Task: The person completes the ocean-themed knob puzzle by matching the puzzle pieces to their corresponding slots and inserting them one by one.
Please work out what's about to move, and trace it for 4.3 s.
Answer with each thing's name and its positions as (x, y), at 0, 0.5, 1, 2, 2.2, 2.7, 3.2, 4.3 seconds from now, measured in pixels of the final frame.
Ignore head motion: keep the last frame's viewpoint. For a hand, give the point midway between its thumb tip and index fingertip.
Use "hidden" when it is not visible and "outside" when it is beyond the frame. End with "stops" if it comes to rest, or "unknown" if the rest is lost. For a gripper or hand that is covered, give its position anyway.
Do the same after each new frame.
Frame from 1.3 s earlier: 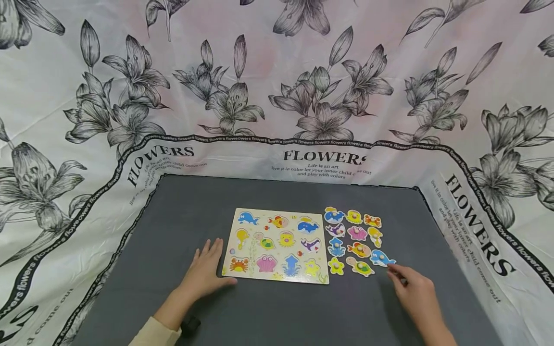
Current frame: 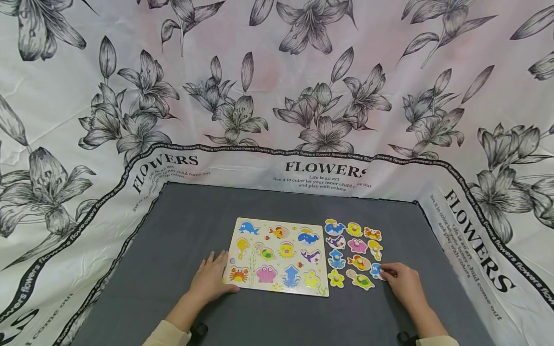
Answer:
light blue dolphin puzzle piece: (377, 271) (378, 263) (368, 253) (340, 234) (335, 232) (318, 227) (305, 225) (278, 220)
right hand: (383, 269) (384, 261) (373, 252) (345, 236) (339, 233) (323, 228) (310, 225) (285, 219)

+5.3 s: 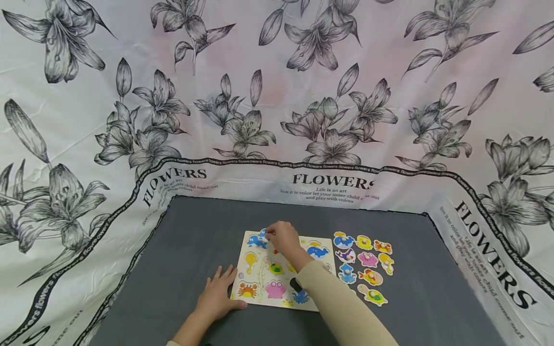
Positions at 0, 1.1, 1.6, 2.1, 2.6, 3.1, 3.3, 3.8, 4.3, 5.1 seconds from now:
light blue dolphin puzzle piece: (264, 235) (253, 241) stops
right hand: (270, 233) (258, 239) (257, 233) (270, 230) (282, 230) (298, 230) (303, 234) (316, 239) (333, 243) (364, 258)

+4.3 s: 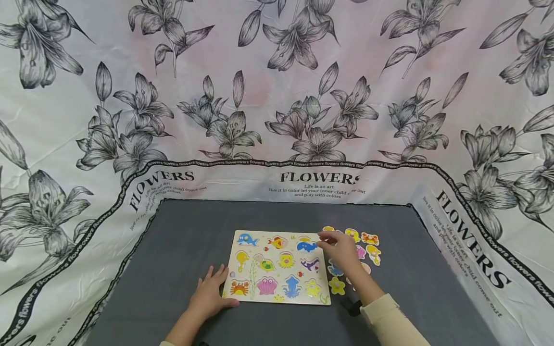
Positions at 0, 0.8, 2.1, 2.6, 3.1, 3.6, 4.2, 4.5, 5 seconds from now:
orange striped fish puzzle piece: (359, 268) (359, 268) (354, 262) (331, 244) (306, 238) (282, 240) (276, 242) stops
right hand: (322, 238) (352, 250) (358, 259) (334, 242) (309, 234) (288, 234) (279, 239) (279, 241) (300, 226)

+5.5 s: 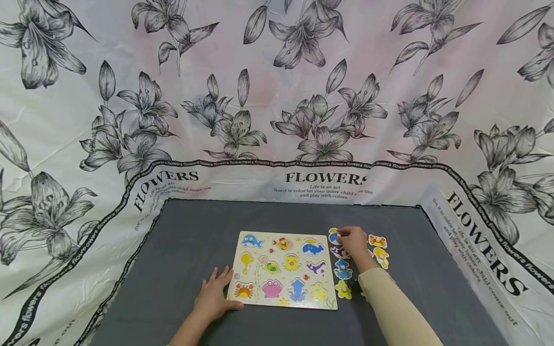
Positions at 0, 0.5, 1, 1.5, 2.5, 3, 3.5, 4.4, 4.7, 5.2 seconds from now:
blue spouting whale puzzle piece: (336, 236) (317, 237) (311, 248) stops
yellow seahorse puzzle piece: (381, 257) (381, 257) (381, 257) (381, 257) (381, 257) (376, 246) (276, 247) (245, 264) stops
right hand: (341, 232) (323, 234) (314, 244) (321, 240) (379, 240) (376, 246) (279, 246) (247, 262) stops

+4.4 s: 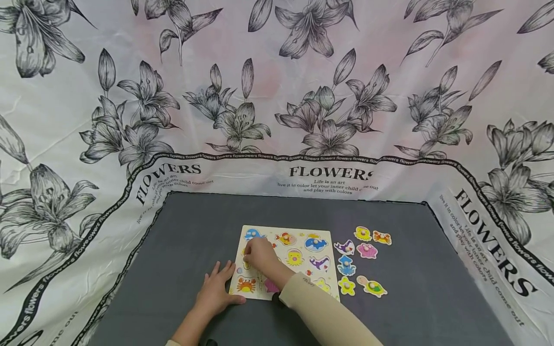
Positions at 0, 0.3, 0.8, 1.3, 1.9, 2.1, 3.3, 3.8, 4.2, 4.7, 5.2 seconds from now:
green turtle puzzle piece: (373, 286) (373, 286) (373, 286) (373, 286) (373, 286) (371, 286) (273, 259) stops
round yellow sea creature puzzle piece: (363, 234) (363, 234) (363, 234) (363, 234) (363, 234) (363, 234) (363, 234) (361, 233) (359, 233) (296, 255) (293, 258)
right hand: (250, 257) (250, 257) (250, 257) (310, 222) (372, 259) (371, 282) (274, 260) unknown

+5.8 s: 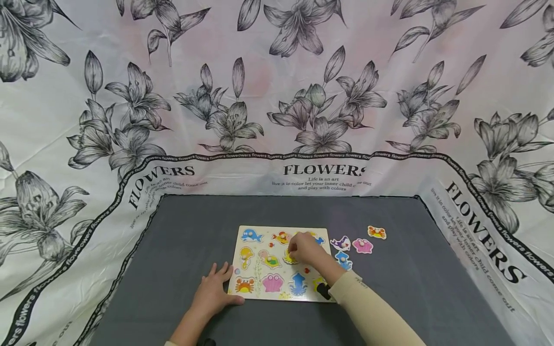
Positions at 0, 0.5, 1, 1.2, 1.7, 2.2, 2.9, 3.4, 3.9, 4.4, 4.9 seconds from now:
purple shark puzzle piece: (340, 243) (340, 243) (340, 243) (340, 243) (337, 243) (337, 240) (315, 260) stops
orange crab puzzle piece: (377, 232) (377, 232) (377, 232) (377, 232) (377, 232) (377, 232) (377, 232) (376, 231) (375, 231) (373, 230) (358, 228)
right hand: (293, 254) (293, 253) (292, 255) (293, 254) (341, 239) (340, 242) (318, 263) (354, 229) (378, 229) (377, 227) (362, 225)

